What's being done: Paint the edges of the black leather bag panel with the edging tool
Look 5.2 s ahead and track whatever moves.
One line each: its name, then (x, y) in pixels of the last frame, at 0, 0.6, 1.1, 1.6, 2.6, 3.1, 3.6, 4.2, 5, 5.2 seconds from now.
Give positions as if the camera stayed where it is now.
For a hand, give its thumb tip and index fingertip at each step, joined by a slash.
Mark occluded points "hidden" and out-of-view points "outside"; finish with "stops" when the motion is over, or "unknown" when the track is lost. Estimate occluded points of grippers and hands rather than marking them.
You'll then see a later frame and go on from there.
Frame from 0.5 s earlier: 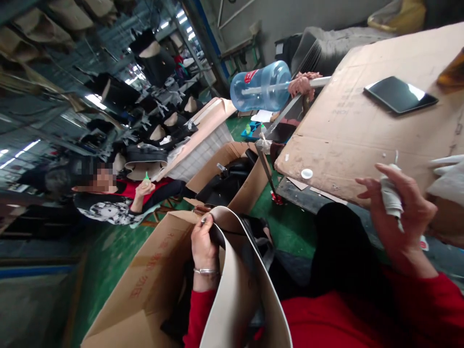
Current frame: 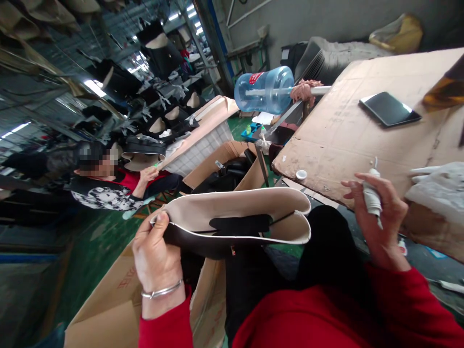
black leather bag panel with beige lining: (236, 224) (213, 255) (214, 256) (218, 255) (246, 265) (246, 284) (243, 286) (253, 283) (265, 274) (270, 261)
white edging tool: (373, 196) (296, 207) (279, 221) (255, 229) (266, 214) (269, 211) (260, 219) (259, 217) (284, 210) (331, 196)
left hand: (167, 211)/(163, 209) (151, 278)/(150, 278) (155, 281)/(154, 281) (166, 276)/(160, 278) (207, 261)/(201, 276) unknown
right hand: (350, 185)/(356, 177) (281, 205)/(279, 198) (263, 224)/(262, 213) (249, 235)/(243, 227) (258, 220)/(255, 208) (260, 219)/(262, 202) (251, 225)/(253, 214) (250, 219)/(252, 210) (269, 204)/(267, 194) (306, 187)/(303, 177)

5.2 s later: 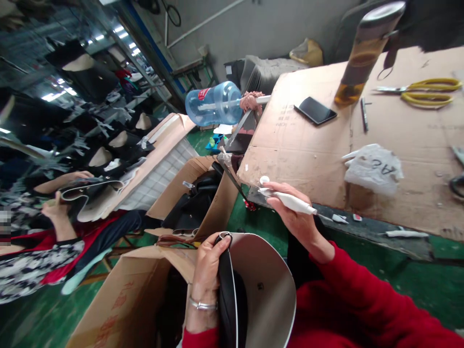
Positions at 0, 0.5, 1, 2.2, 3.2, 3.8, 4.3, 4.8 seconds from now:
black leather bag panel with beige lining: (256, 288) (269, 267) (271, 264) (271, 281) (275, 280) (265, 273) stops
white edging tool: (291, 202) (295, 182) (292, 177) (284, 196) (272, 193) (296, 179) (288, 180) (299, 176)
left hand: (233, 237)/(230, 236) (251, 223)/(248, 224) (256, 223)/(252, 225) (258, 227)/(254, 228) (264, 232)/(260, 240) (248, 226)/(247, 228) (250, 229)/(247, 230) (248, 229)/(244, 227)
right hand: (269, 199)/(265, 188) (278, 183)/(277, 181) (277, 180)/(275, 180) (271, 200)/(267, 206) (261, 200)/(270, 213) (279, 180)/(277, 180) (275, 179)/(273, 179) (280, 177)/(278, 177)

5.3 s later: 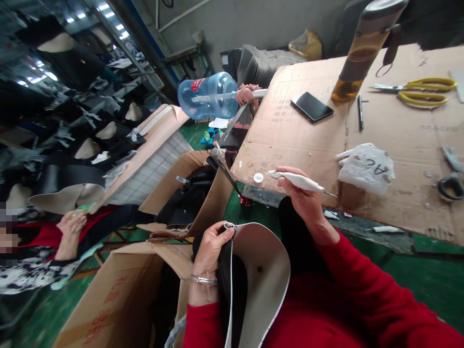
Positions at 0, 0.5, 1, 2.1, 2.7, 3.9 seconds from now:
black leather bag panel with beige lining: (254, 280) (252, 285) (253, 283) (223, 272) (218, 276) (212, 272)
white edging tool: (299, 181) (268, 207) (264, 209) (246, 254) (243, 261) (261, 240)
left hand: (236, 229)/(231, 226) (233, 231)/(228, 228) (232, 230)/(229, 229) (215, 254)/(215, 258) (207, 264)/(206, 271) (184, 263)/(186, 264)
right hand: (279, 181)/(277, 175) (255, 213)/(251, 215) (251, 217)/(248, 219) (233, 260)/(228, 250) (223, 265)/(223, 261) (242, 242)/(241, 235)

